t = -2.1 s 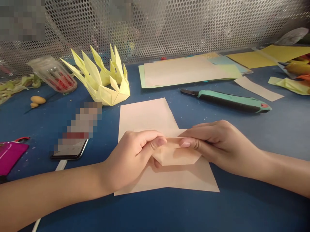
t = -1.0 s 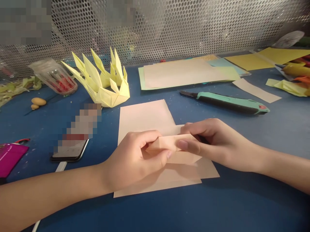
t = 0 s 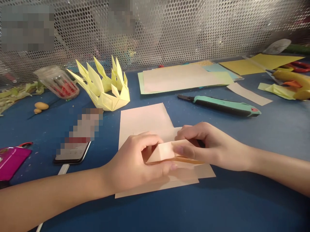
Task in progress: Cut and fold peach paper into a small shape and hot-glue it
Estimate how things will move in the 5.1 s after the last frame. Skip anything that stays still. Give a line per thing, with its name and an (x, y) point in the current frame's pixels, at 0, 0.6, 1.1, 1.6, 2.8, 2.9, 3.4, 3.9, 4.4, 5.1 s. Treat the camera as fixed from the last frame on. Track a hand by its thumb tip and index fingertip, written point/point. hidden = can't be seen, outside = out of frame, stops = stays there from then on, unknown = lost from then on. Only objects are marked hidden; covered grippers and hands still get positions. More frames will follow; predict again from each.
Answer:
small folded peach paper piece: (173, 152) (173, 150) (170, 143) (172, 139) (174, 135) (175, 137) (176, 138) (173, 134) (171, 134) (171, 142)
long peach paper sheet: (148, 142) (148, 142) (148, 142) (152, 142) (158, 147) stops
shorter peach paper sheet: (177, 157) (177, 157) (172, 158) (176, 160) (180, 166) stops
left hand: (177, 164)/(161, 161) (169, 147)/(147, 157) (150, 144)/(175, 140) (155, 157)/(180, 140) (166, 155)/(172, 136) (166, 154)/(173, 139) (169, 157)/(173, 149) (170, 152)/(173, 139) (168, 145)/(173, 136) (169, 154)/(165, 117)
right hand: (171, 153)/(193, 161) (172, 152)/(189, 159) (186, 150)/(189, 156) (181, 147)/(182, 155) (183, 145)/(177, 146) (184, 148)/(178, 148) (181, 156)/(182, 153) (177, 151)/(176, 147) (175, 148)/(172, 137) (173, 159)/(173, 154)

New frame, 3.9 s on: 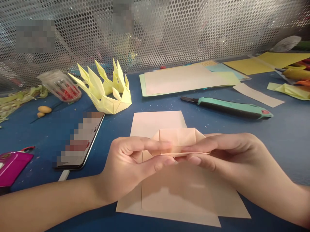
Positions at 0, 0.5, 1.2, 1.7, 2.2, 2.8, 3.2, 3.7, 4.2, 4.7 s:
small folded peach paper piece: (178, 142) (175, 142) (176, 150) (180, 150) (177, 147) (165, 160) (172, 161) (177, 159) (179, 163) (182, 162)
shorter peach paper sheet: (187, 178) (187, 178) (187, 178) (187, 178) (187, 178) (185, 184) (183, 188) stops
left hand: (174, 161)/(178, 149) (172, 154)/(178, 145) (173, 163)/(169, 123) (174, 159)/(174, 133) (175, 158)/(165, 121) (156, 139)/(163, 130) (171, 144)/(155, 142) (173, 153)/(179, 155) (177, 159)/(179, 161) (175, 156)/(181, 158)
right hand: (182, 162)/(181, 157) (181, 157)/(177, 145) (178, 169)/(178, 164) (176, 172)/(184, 164) (179, 167)/(181, 163) (186, 162)/(175, 158) (183, 172)/(172, 178) (179, 164)/(178, 172) (181, 170)/(173, 175) (189, 160)/(179, 167)

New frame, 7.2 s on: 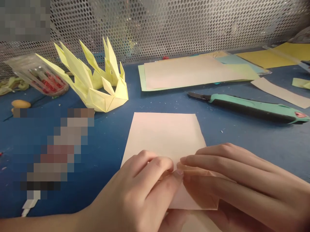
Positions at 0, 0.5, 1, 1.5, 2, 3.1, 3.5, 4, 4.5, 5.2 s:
small folded peach paper piece: (189, 188) (187, 188) (181, 185) (179, 183) (181, 183) (180, 180) (186, 182) (185, 182) (188, 182) (184, 181)
left hand: (182, 198)/(183, 180) (160, 203)/(171, 188) (160, 193)/(169, 192) (161, 185)/(163, 202) (152, 182)/(165, 198) (144, 191)/(166, 189) outside/(175, 195) outside/(179, 198) outside/(178, 195) outside/(177, 209)

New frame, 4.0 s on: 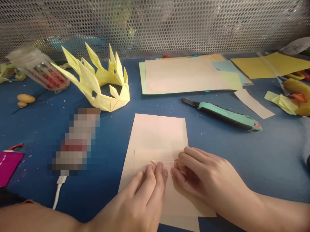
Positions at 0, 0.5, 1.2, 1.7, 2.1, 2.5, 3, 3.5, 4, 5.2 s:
small folded peach paper piece: (170, 168) (172, 168) (169, 168) (167, 169) (169, 170) (168, 170) (160, 166) (157, 175) (215, 139) (174, 134)
left hand: (153, 202)/(165, 177) (154, 195)/(165, 175) (145, 194)/(163, 182) (153, 194)/(166, 174) (155, 173)/(156, 179) (158, 140)/(162, 150) (198, 113)/(198, 127) unknown
right hand: (179, 162)/(188, 175) (183, 163)/(188, 175) (192, 167)/(179, 168) (184, 173)/(172, 173) (173, 181)/(169, 169) (162, 178)/(173, 170) (162, 169)/(165, 178) (171, 192)/(155, 172) unknown

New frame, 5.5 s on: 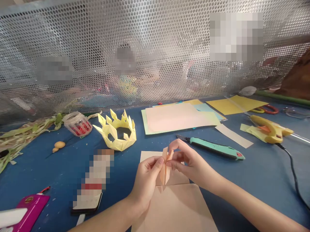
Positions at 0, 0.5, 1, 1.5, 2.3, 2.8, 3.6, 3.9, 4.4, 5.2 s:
small folded peach paper piece: (166, 166) (172, 169) (175, 161) (168, 159) (167, 157) (168, 157) (171, 156) (166, 153) (165, 156) (167, 167)
shorter peach paper sheet: (174, 213) (174, 213) (168, 211) (162, 210) (161, 202) stops
left hand: (167, 155)/(172, 165) (174, 158)/(178, 164) unknown
right hand: (165, 160)/(171, 157) (168, 156)/(176, 160) (175, 147)/(179, 152) (174, 150)/(170, 156) (172, 159)/(170, 166) (180, 160)/(168, 159) (176, 158)/(171, 160) (172, 160)/(165, 158) (176, 162)/(165, 158) (170, 167)/(171, 172)

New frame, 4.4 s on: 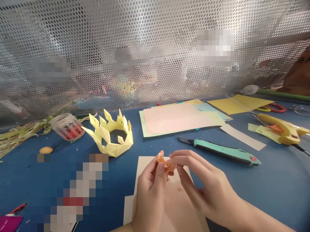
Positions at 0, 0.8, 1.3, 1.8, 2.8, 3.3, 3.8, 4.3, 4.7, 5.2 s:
small folded peach paper piece: (166, 163) (170, 177) (176, 182) (180, 181) (186, 189) (174, 176) (173, 173) (174, 175) (176, 175) (180, 174)
left hand: (165, 157)/(168, 155) (170, 170)/(176, 163) (183, 175)/(178, 166) (189, 179)/(182, 171) (199, 186)/(191, 180) (179, 172)/(170, 163) (182, 176)/(178, 173) (183, 177)/(174, 165) (186, 176)/(175, 164) (190, 178)/(178, 164)
right hand: (181, 171)/(167, 166) (174, 178)/(175, 185) (191, 186)/(189, 192) (188, 178)/(194, 183) (188, 183)/(188, 187) (187, 186)/(182, 182) (183, 190)/(187, 179) (183, 189)/(181, 174) (183, 188)/(173, 168) (186, 183)/(175, 167)

